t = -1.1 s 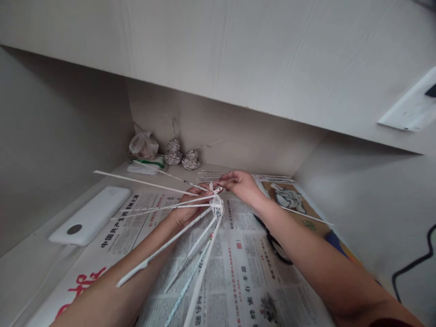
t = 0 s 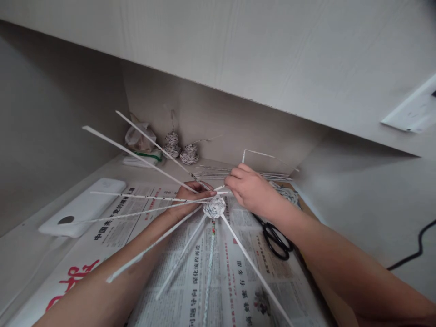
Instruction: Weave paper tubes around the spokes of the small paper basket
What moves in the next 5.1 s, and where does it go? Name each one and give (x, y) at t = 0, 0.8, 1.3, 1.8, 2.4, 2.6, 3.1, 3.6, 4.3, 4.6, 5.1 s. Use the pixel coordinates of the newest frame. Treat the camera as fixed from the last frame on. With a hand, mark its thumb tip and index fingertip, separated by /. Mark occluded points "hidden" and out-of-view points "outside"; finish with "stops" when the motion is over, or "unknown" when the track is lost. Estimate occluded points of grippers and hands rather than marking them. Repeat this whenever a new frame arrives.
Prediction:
bent rolled paper tube: (245, 153) (245, 167) (252, 175) hidden hidden hidden hidden hidden hidden hidden hidden
left hand: (218, 192)/(213, 192) (219, 196)/(214, 194) (219, 195)/(217, 193) (220, 196)/(218, 195) (222, 196)/(218, 194) (222, 196)/(219, 195) (222, 196)/(218, 195) (222, 196)/(219, 196) (222, 198)/(217, 196) stops
right hand: (232, 185)/(230, 191) (230, 192)/(229, 197) (231, 191)/(229, 193) (230, 193)/(228, 197) (230, 192)/(227, 194) (230, 193)/(227, 195) (228, 194)/(226, 196) (227, 194)/(225, 196) (222, 195)/(222, 190) (224, 194)/(223, 196) (221, 196)/(220, 197)

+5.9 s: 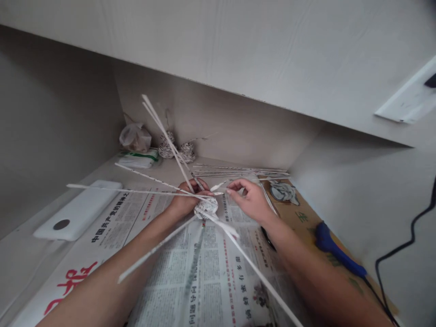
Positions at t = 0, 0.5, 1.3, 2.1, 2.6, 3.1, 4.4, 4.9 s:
small woven paper basket with spokes: (207, 207) (209, 216) (211, 219) (211, 220) (216, 229) (216, 230) (212, 226) (210, 224)
blue hot glue gun: (334, 247) (334, 247) (334, 247) (335, 244) (303, 239) (287, 234) (301, 238) (334, 250)
left hand: (216, 194)/(208, 192) (221, 201)/(216, 199) (221, 204)/(217, 203) (223, 208)/(216, 203) (230, 216)/(222, 212) (227, 216)/(222, 213) (224, 212)/(218, 210) (222, 211)/(217, 208)
right hand: (229, 189)/(228, 188) (222, 205)/(220, 200) (250, 213)/(247, 211) (343, 254)/(336, 241) (288, 245)/(278, 246) (273, 240)/(266, 244) (291, 241)/(287, 233) (334, 255)/(334, 242)

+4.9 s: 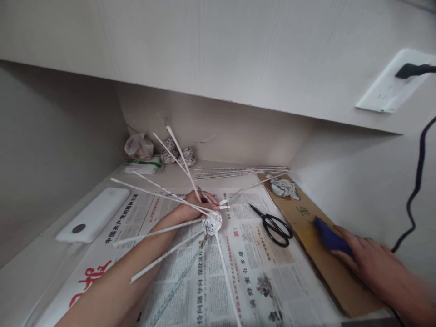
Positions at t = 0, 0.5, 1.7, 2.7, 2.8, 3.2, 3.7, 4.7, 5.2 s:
small woven paper basket with spokes: (212, 222) (210, 222) (208, 214) (208, 211) (207, 212) (208, 212) (208, 212) (197, 217) (198, 219)
blue hot glue gun: (332, 239) (312, 217) stops
bent rolled paper tube: hidden hidden (237, 158) (263, 178) (262, 180) (262, 183) (261, 184) (260, 195) (259, 200)
left hand: (222, 209)/(217, 207) (219, 209)/(216, 207) (216, 200)/(212, 200) (214, 197)/(211, 197) (215, 198)/(211, 198) (215, 199)/(211, 198) (217, 200)/(212, 199) (207, 209)/(204, 206) (206, 210)/(204, 208)
right hand: (336, 245)/(335, 233) (235, 187)/(234, 189) (217, 171)/(213, 174) (236, 190)/(231, 194) (234, 191)/(230, 195) (229, 194)/(230, 199) (225, 197)/(226, 200) (208, 204)/(212, 206) (210, 204)/(210, 209)

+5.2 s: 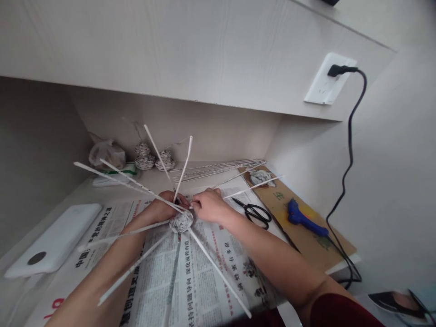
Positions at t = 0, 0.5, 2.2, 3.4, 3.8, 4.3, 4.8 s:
small woven paper basket with spokes: (181, 221) (180, 221) (183, 214) (191, 216) (194, 217) (198, 217) (202, 218)
bent rolled paper tube: (238, 193) (237, 194) (236, 178) (239, 180) (240, 182) (245, 185) (247, 191)
crumpled white cloth: (261, 179) (261, 179) (264, 181) (274, 189) stops
left hand: (189, 211)/(187, 209) (188, 210)/(186, 208) (189, 206)/(184, 204) (197, 205)/(192, 204) (199, 202)/(194, 203) (204, 201)/(195, 198) (205, 206)/(198, 202)
right hand: (192, 204)/(194, 209) (186, 205)/(193, 206) (263, 181)/(261, 181) (217, 197)/(218, 199) (196, 201)/(199, 202) (201, 196)/(204, 204) (203, 195)/(208, 203)

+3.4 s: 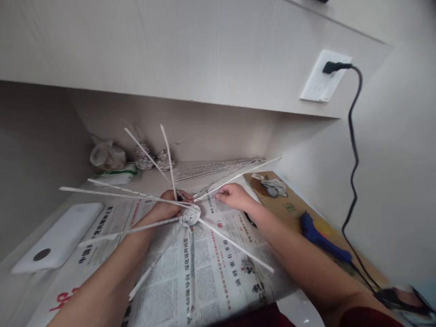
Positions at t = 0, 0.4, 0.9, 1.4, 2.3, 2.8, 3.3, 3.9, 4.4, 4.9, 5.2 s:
small woven paper basket with spokes: (190, 214) (192, 215) (197, 215) (200, 217) (197, 216) (198, 214) (200, 217) stops
bent rolled paper tube: (237, 178) (237, 180) (243, 183) (245, 189) (236, 182) (240, 187) (241, 187) (241, 183) (243, 185) stops
left hand: (195, 204)/(191, 202) (198, 201)/(193, 202) (202, 199)/(194, 196) (204, 204)/(197, 200) (199, 202)/(194, 202) (200, 199)/(193, 197) (204, 202)/(196, 201) stops
right hand: (216, 196)/(217, 198) (195, 199)/(197, 201) (200, 195)/(203, 203) (202, 193)/(207, 201) (197, 200)/(200, 202) (203, 203)/(199, 199) (202, 200)/(200, 200) (205, 200)/(202, 201) stops

